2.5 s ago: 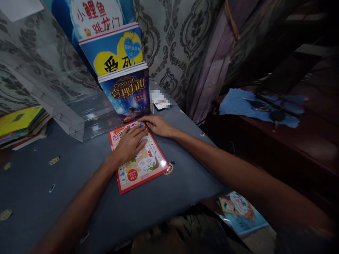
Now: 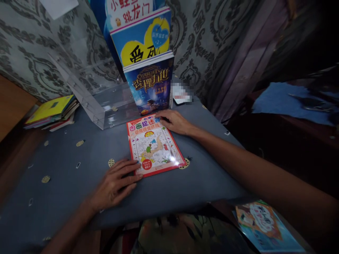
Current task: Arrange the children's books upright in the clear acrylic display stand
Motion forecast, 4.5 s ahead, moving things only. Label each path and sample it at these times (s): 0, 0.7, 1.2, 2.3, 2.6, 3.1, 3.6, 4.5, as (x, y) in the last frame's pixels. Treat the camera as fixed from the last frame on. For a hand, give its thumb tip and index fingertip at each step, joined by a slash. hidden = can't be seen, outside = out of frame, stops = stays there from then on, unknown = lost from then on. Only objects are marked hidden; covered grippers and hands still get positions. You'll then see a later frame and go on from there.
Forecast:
red-bordered picture puzzle book: (154, 144) (154, 145) (151, 146) (122, 152) (122, 152) (122, 152) (123, 155) (146, 148)
left hand: (132, 182)/(144, 176) (132, 135)/(135, 131) (138, 131)/(136, 131) (150, 144)/(147, 143) (148, 144)/(147, 144) (151, 145)/(148, 141) (145, 147)/(146, 144) (134, 142)/(129, 144)
right hand: (161, 121)/(153, 118) (161, 121)/(153, 119) (158, 125)/(152, 123) (159, 123)/(152, 122) (159, 124)/(151, 124) (156, 133)/(150, 133) (155, 140)/(149, 139) (163, 125)/(156, 120)

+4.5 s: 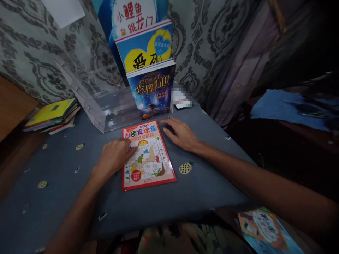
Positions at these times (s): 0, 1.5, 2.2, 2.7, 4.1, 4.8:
left hand: (135, 146)/(130, 148) (155, 169)/(157, 168) (157, 166)/(158, 162) (153, 135)/(156, 126) (132, 137)/(132, 129) (129, 136)/(127, 132)
right hand: (164, 129)/(157, 124) (158, 143)/(151, 139) (162, 173)/(145, 138) (161, 174)/(146, 133) (146, 133)/(147, 121) (152, 139)/(151, 128)

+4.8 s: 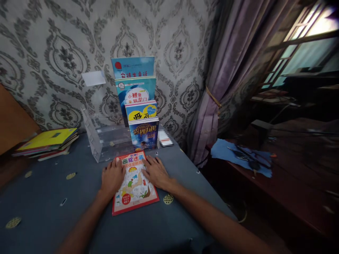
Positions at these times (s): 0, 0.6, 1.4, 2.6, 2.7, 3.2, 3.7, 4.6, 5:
red-bordered picture puzzle book: (133, 181) (133, 180) (133, 177) (128, 170) (126, 164) (124, 162) (128, 161) (128, 160) (123, 161)
left hand: (123, 165)/(121, 162) (120, 166)/(120, 163) (123, 164)/(122, 159) (120, 158)/(122, 157) (118, 154)/(119, 154) (119, 161)/(117, 159) (120, 164)/(119, 159) (120, 164)/(120, 158) (112, 165)/(110, 163)
right hand: (142, 169)/(142, 160) (142, 171)/(141, 161) (143, 169)/(142, 156) (142, 162)/(137, 160) (141, 159)/(136, 157) (141, 168)/(134, 165) (140, 168)/(136, 168) (141, 168)/(138, 165) (141, 162)/(137, 162)

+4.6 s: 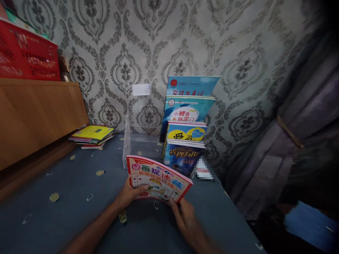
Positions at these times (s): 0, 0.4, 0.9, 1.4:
red-bordered picture puzzle book: (157, 182) (153, 183) (151, 183) (150, 179)
left hand: (149, 185)/(148, 176) (142, 184)/(139, 179) (136, 184)/(133, 182) (133, 179)/(133, 179)
right hand: (171, 200)/(165, 192) (175, 195)/(169, 190) (176, 191)/(174, 192) (173, 183)/(172, 185)

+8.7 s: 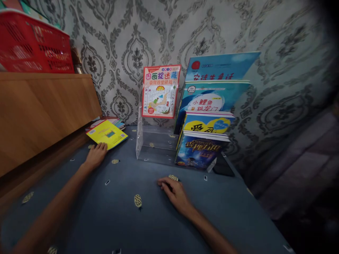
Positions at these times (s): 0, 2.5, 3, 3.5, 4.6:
yellow book with red edge: (108, 134) (150, 199) (166, 204) (183, 205) (181, 216)
right hand: (162, 183)/(157, 184) (166, 190)/(162, 185) (182, 184)/(180, 184) (195, 184)/(191, 184) outside

